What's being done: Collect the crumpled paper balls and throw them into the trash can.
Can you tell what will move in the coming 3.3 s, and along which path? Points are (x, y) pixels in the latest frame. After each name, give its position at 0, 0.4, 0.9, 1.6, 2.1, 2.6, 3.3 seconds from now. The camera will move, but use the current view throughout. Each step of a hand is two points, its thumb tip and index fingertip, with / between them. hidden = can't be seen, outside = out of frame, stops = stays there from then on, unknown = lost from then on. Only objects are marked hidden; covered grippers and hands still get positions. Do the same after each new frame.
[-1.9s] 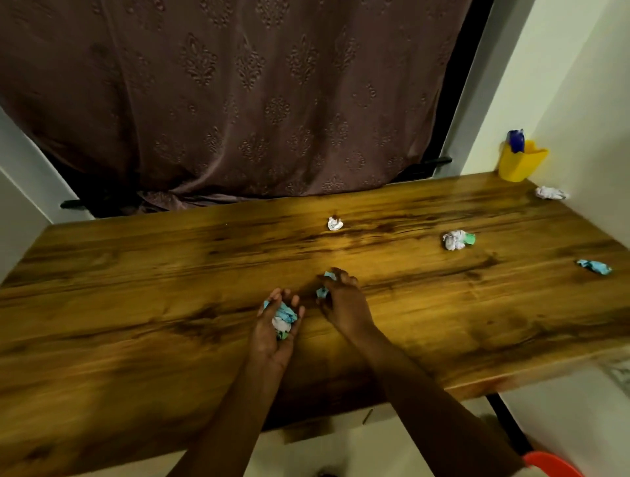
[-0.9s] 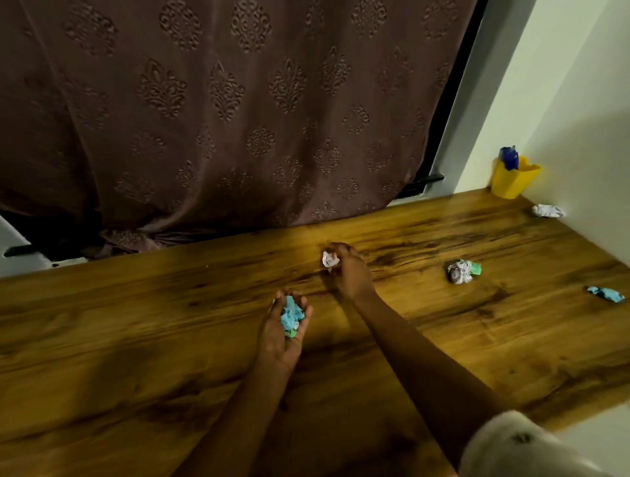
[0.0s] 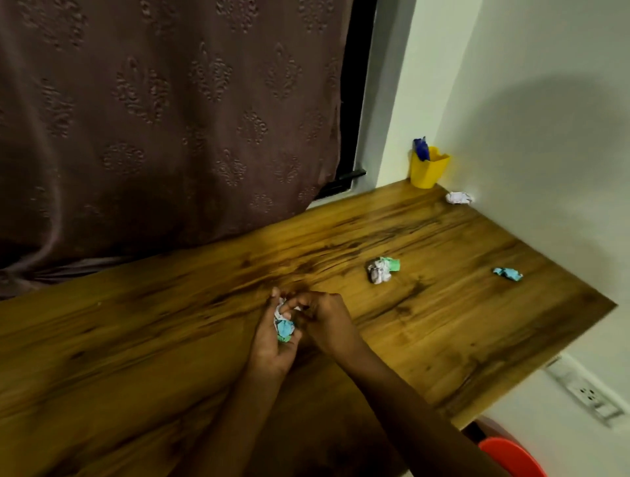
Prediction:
bunch of crumpled paper balls: (285, 332) (321, 315) (341, 319) (358, 318) (380, 320) (409, 308) (416, 294)
small white crumpled paper ball: (282, 311) (333, 293) (356, 297) (381, 298) (405, 300) (433, 296) (432, 282)
large white crumpled paper ball: (379, 270) (377, 274) (387, 272) (380, 281) (405, 285) (419, 276) (436, 265)
green crumpled paper ball: (394, 265) (394, 265) (394, 265) (392, 262) (416, 262) (419, 265) (422, 268)
blue crumpled paper ball: (508, 273) (508, 273) (508, 273) (508, 273) (508, 273) (508, 273) (484, 258)
left hand: (272, 294)/(286, 292) (331, 284)/(331, 274) (353, 284)/(352, 273) (379, 283)/(377, 270) (402, 284)/(403, 274) (422, 260)/(440, 264) (428, 251)/(432, 251)
right hand: (289, 312)/(282, 308) (378, 277)/(370, 255) (389, 282)/(393, 266) (404, 262)/(395, 250) (423, 269)/(426, 257) (439, 278)/(428, 272) (484, 260)/(488, 254)

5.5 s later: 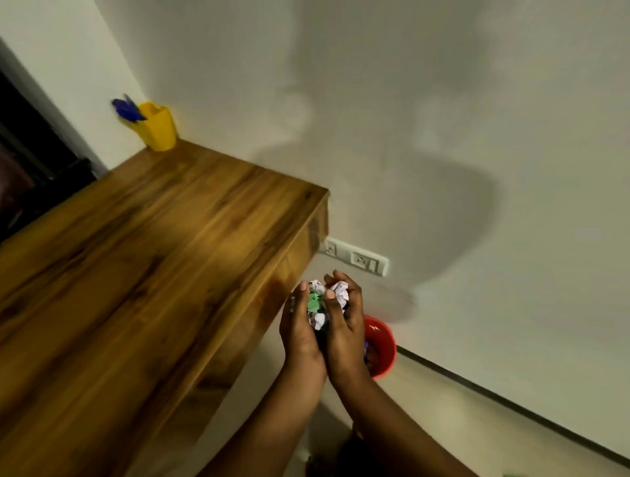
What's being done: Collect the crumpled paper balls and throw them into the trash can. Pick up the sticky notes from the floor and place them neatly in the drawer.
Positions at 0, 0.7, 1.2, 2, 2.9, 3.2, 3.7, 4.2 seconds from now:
bunch of crumpled paper balls: (317, 317) (363, 354) (363, 354) hidden hidden hidden hidden hidden
green crumpled paper ball: (314, 302) (369, 322) hidden hidden hidden hidden hidden hidden
oblong white crumpled paper ball: (339, 293) (383, 348) hidden hidden hidden hidden hidden hidden
left hand: (305, 284)/(319, 286) (363, 327)/(366, 338) (409, 385)/(412, 385) outside outside outside outside outside
right hand: (325, 291)/(329, 271) (393, 339)/(389, 335) (435, 403)/(424, 395) outside outside outside outside outside

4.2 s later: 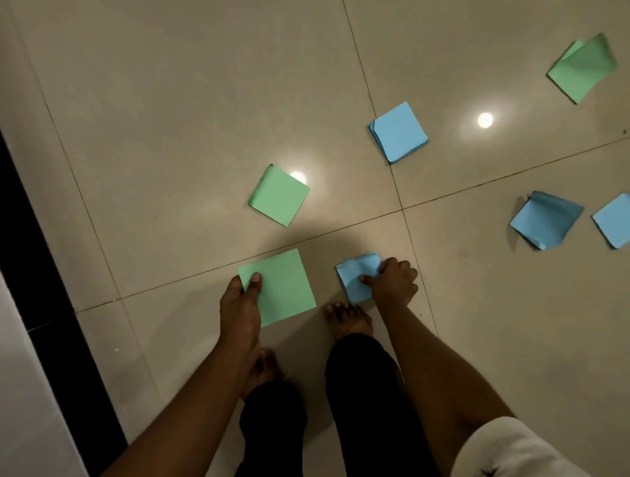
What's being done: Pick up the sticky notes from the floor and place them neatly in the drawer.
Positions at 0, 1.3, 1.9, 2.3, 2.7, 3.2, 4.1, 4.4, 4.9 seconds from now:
green sticky note: (278, 287) (235, 241) (264, 231) (289, 230) (279, 267) (253, 256) (355, 273) hidden hidden
blue sticky note: (360, 277) (227, 275) (257, 263) (273, 265) hidden hidden hidden hidden hidden
blue sticky note: (399, 132) (399, 132) (397, 121) (308, 159) (275, 221) (225, 235) (307, 232) hidden hidden
green sticky note: (279, 195) (279, 195) (279, 195) (279, 195) (279, 195) (275, 193) (355, 199) (452, 220) (489, 219)
blue sticky note: (545, 220) (545, 220) (545, 220) (545, 220) (545, 220) (545, 220) (545, 220) (545, 220) (535, 212)
left hand: (255, 273)/(262, 272) (230, 237)/(224, 225) (262, 224)/(254, 215) (280, 225)/(279, 211) (266, 208)/(276, 208) (226, 236)/(219, 227) (322, 213)/(341, 187) (493, 180)/(466, 190) (508, 201)/(499, 199)
right hand: (363, 275)/(383, 268) (296, 160)/(313, 133) (390, 145)/(387, 141) (347, 140)/(342, 141) (299, 250)/(286, 232) (280, 199)/(297, 173) (395, 184)/(403, 191) (516, 211)/(523, 162) (536, 225)/(561, 194)

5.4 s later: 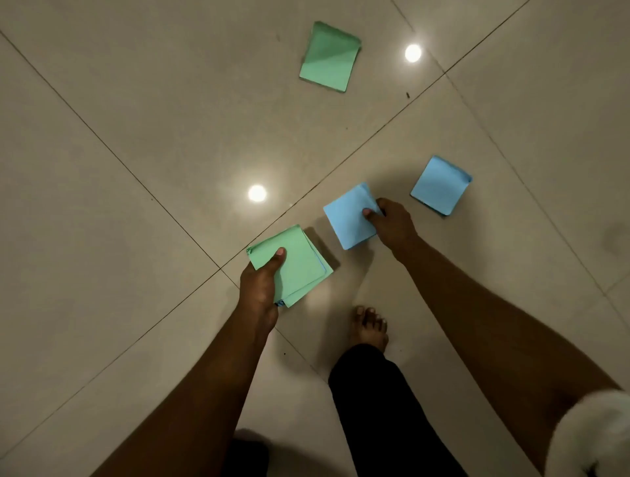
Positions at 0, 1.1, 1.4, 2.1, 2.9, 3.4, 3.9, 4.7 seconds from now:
green sticky note: (289, 263) (251, 77) (262, 79) hidden hidden hidden hidden hidden
blue sticky note: (353, 215) (268, 115) (279, 118) (395, 173) hidden hidden hidden hidden
green sticky note: (330, 57) (321, 70) (346, 64) (354, 164) (398, 164) hidden hidden hidden
blue sticky note: (441, 185) (441, 185) (441, 185) (441, 185) (527, 161) hidden hidden hidden
left hand: (285, 250)/(282, 249) (263, 90)/(259, 99) (275, 96)/(270, 104) (365, 140)/(353, 144) (423, 139)/(410, 139) unknown
right hand: (365, 208)/(369, 216) (324, 68)/(345, 37) (345, 57)/(353, 57) (424, 144)/(435, 135) (550, 152)/(557, 151) unknown

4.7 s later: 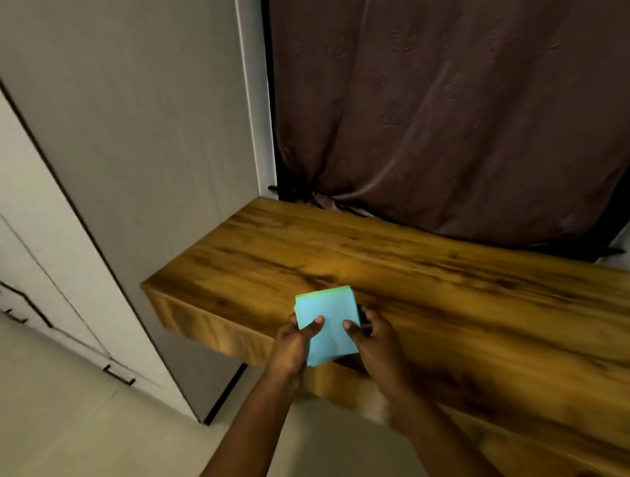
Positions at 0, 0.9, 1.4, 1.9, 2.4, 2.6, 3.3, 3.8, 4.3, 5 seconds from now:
green sticky note: hidden hidden hidden hidden hidden hidden hidden (277, 302) (316, 321) (367, 310)
blue sticky note: hidden hidden hidden hidden hidden hidden hidden (276, 277) (329, 293) (391, 305)
green sticky note: hidden hidden hidden (345, 246) (370, 267) (383, 276) (365, 277) (338, 286) stops
blue sticky note: hidden (308, 275) (318, 252) (345, 266) (398, 270) (452, 262) (449, 278) stops
green sticky note: (322, 291) (307, 262) (344, 263) (392, 263) stops
blue sticky note: (328, 326) (347, 255) stops
left hand: (324, 318)/(321, 313) (294, 244)/(294, 251) (326, 245)/(327, 250) (340, 247)/(335, 252) (374, 253)/(370, 256) (373, 258)/(371, 265) (351, 264)/(351, 269) (263, 263)/(264, 266) (310, 277)/(313, 276) (356, 284)/(352, 284)
right hand: (343, 319)/(351, 304) (353, 242)/(362, 249) (348, 253)/(352, 258) (397, 252)/(404, 258) (408, 268)/(413, 275) (462, 265)/(473, 268) (371, 272)/(377, 280) (340, 279)/(350, 285) (332, 285)/(337, 296) (377, 296)/(383, 307)

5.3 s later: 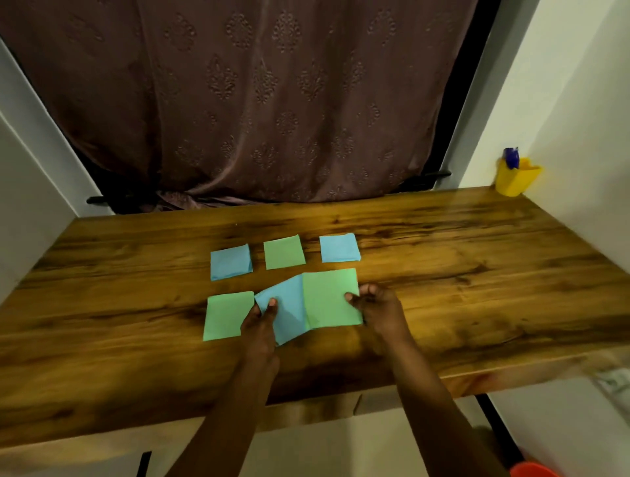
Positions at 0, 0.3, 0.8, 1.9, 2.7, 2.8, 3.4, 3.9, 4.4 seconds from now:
green sticky note: (332, 298) (365, 302) stops
blue sticky note: (285, 309) (314, 315) (413, 294) (427, 302) stops
wooden drawer: (182, 431) (182, 431) (182, 431) (182, 431) (195, 429) (193, 445) outside outside outside
left hand: (275, 296)/(271, 298) (297, 302)/(285, 306) (347, 331)/(335, 321) outside/(140, 435) (58, 469)/(129, 447) outside/(124, 464) outside/(119, 444) outside outside
right hand: (345, 298)/(353, 299) (379, 293)/(387, 290) (429, 292)/(431, 287) (208, 459)/(210, 429) (247, 438)/(226, 439) (247, 454)/(227, 456) (188, 476)/(211, 430) outside outside

